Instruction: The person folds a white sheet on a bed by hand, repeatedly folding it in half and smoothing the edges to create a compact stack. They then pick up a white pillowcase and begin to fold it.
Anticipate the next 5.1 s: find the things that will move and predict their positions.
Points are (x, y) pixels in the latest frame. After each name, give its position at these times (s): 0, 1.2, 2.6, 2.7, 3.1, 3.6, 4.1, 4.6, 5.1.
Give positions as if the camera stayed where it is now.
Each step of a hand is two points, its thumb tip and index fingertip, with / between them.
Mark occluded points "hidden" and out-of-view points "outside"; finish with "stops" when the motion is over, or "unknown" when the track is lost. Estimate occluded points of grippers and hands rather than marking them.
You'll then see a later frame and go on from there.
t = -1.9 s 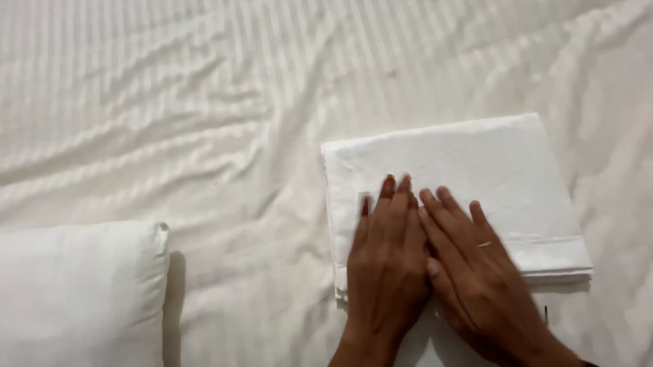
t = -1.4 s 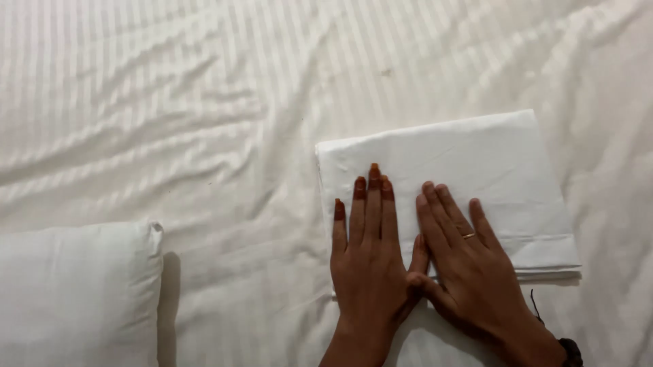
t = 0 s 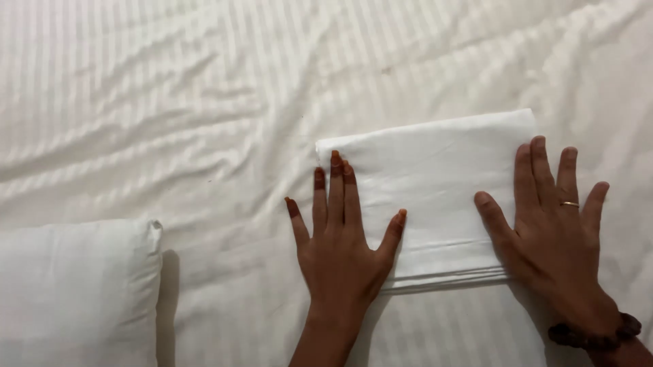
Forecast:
left hand: (399, 214)/(343, 163) (291, 192)/(244, 164) (383, 187)/(342, 143) (381, 189)/(334, 145) (355, 227)/(299, 193) (416, 247)/(382, 194) (420, 251)/(403, 201) (433, 260)/(407, 201) (392, 239)/(374, 192)
right hand: (480, 200)/(531, 150) (564, 168)/(604, 139) (470, 164)/(509, 117) (478, 164)/(520, 118) (521, 197)/(567, 154) (438, 271)/(442, 209) (428, 277)/(424, 220) (475, 246)/(481, 194) (509, 220)/(541, 170)

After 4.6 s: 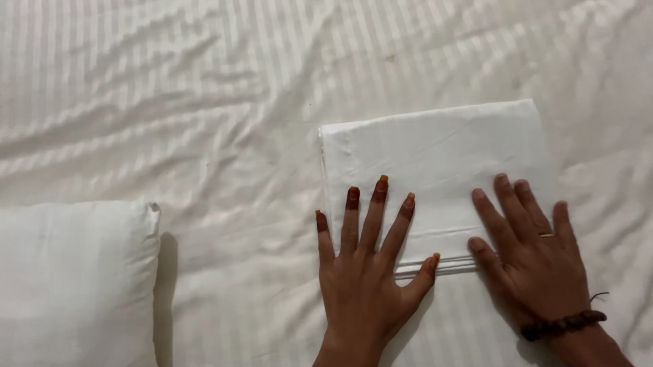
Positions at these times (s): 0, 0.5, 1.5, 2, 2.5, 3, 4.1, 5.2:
folded white sheet: (443, 188) (443, 188) (434, 196) (475, 206) (459, 205) (474, 200) (443, 214) (434, 213)
left hand: (434, 254)/(410, 195) (393, 233)/(377, 186) (359, 222)/(340, 161) (382, 220)/(373, 173) (436, 155)/(418, 118) (421, 171)/(401, 139) (403, 149)/(383, 126) (469, 131)/(425, 141)
right hand: (475, 242)/(482, 191) (508, 216)/(541, 167) (529, 210)/(526, 175) (555, 212)/(568, 162) (541, 206)/(558, 154) (565, 221)/(575, 136) (435, 296)/(405, 202) (392, 289)/(385, 230)

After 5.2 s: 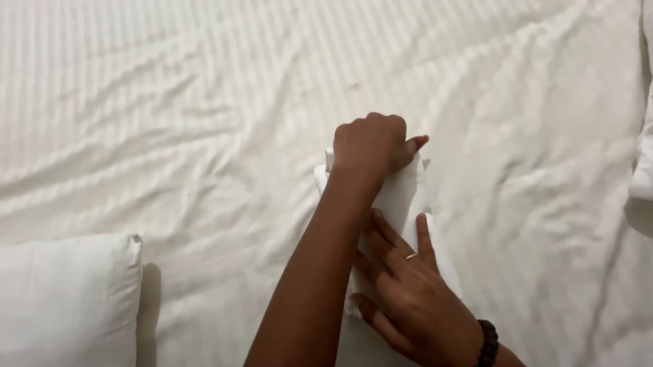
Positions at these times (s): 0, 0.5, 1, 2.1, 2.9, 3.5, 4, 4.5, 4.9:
left hand: (425, 146)/(387, 157) (411, 141)/(399, 129) (400, 174)/(405, 140) (355, 152)/(328, 118) (412, 266)/(378, 218) (414, 266)/(340, 220) (431, 258)/(335, 220) (427, 254)/(328, 220) (436, 263)/(329, 224)
right hand: (358, 301)/(348, 245) (355, 298)/(346, 250) (366, 268)/(396, 207) (379, 297)/(432, 228) (442, 256)/(419, 216) (393, 265)/(373, 216) (360, 172)/(350, 130) (366, 232)/(331, 201) (354, 227)/(321, 196)

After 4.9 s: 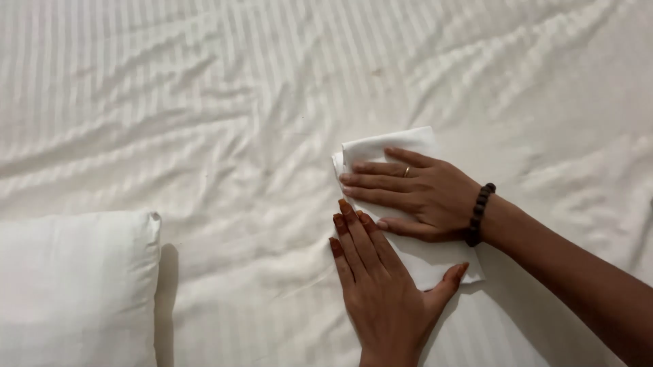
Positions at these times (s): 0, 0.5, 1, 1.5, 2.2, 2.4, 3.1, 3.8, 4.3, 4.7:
folded white sheet: (406, 211) (406, 211) (414, 216) (409, 176) (433, 220) stops
left hand: (463, 263)/(356, 218) (461, 262)/(354, 216) (414, 234)/(345, 215) (384, 239)/(364, 211) (453, 280)/(427, 260) (430, 241)/(417, 215) (420, 237)/(352, 196) (386, 221)/(312, 191) (354, 211)/(313, 189) (415, 222)/(386, 178)
right hand: (379, 222)/(347, 190) (357, 192)/(336, 150) (359, 147)/(351, 145) (435, 110)/(421, 84) (514, 238)/(513, 227) (458, 230)/(456, 207) (425, 239)/(441, 181) (450, 214)/(477, 158) (478, 197)/(504, 146) (469, 213)/(479, 152)

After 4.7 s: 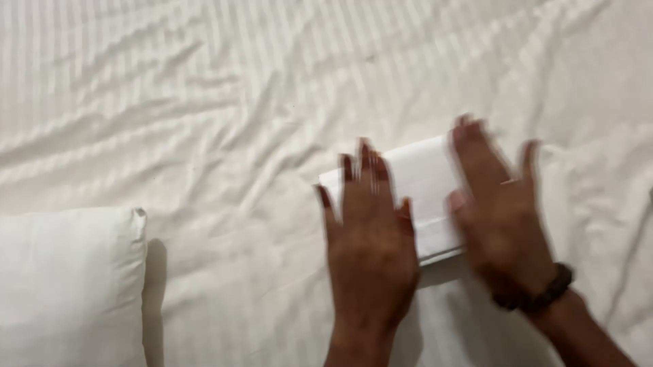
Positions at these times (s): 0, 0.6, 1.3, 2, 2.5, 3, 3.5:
left hand: (403, 203)/(372, 158) (406, 223)/(363, 172) (396, 213)/(347, 165) (395, 196)/(347, 153) (406, 211)/(387, 165) (368, 194)/(315, 164) (379, 220)/(353, 189)
right hand: (459, 192)/(469, 128) (397, 229)/(396, 176) (424, 205)/(440, 149) (455, 188)/(478, 134) (428, 201)/(428, 155) (472, 175)/(487, 128) (484, 169)/(479, 147)

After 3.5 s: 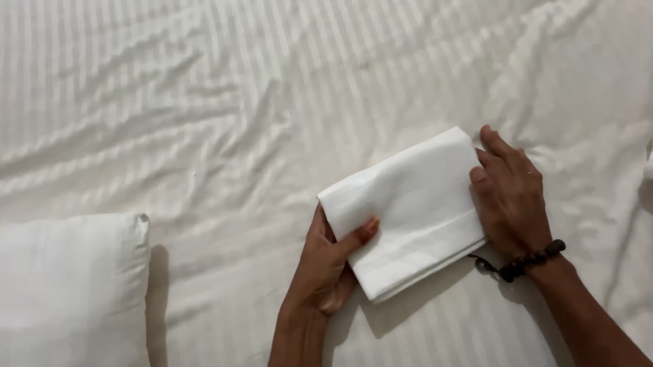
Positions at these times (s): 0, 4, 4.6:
folded white sheet: (408, 212) (190, 106) (190, 106)
white pillowcase: hidden (501, 139) (479, 134)
left hand: (378, 221)/(352, 191) outside (417, 166)/(345, 163)
right hand: (479, 170)/(475, 148) outside (605, 148)/(584, 152)

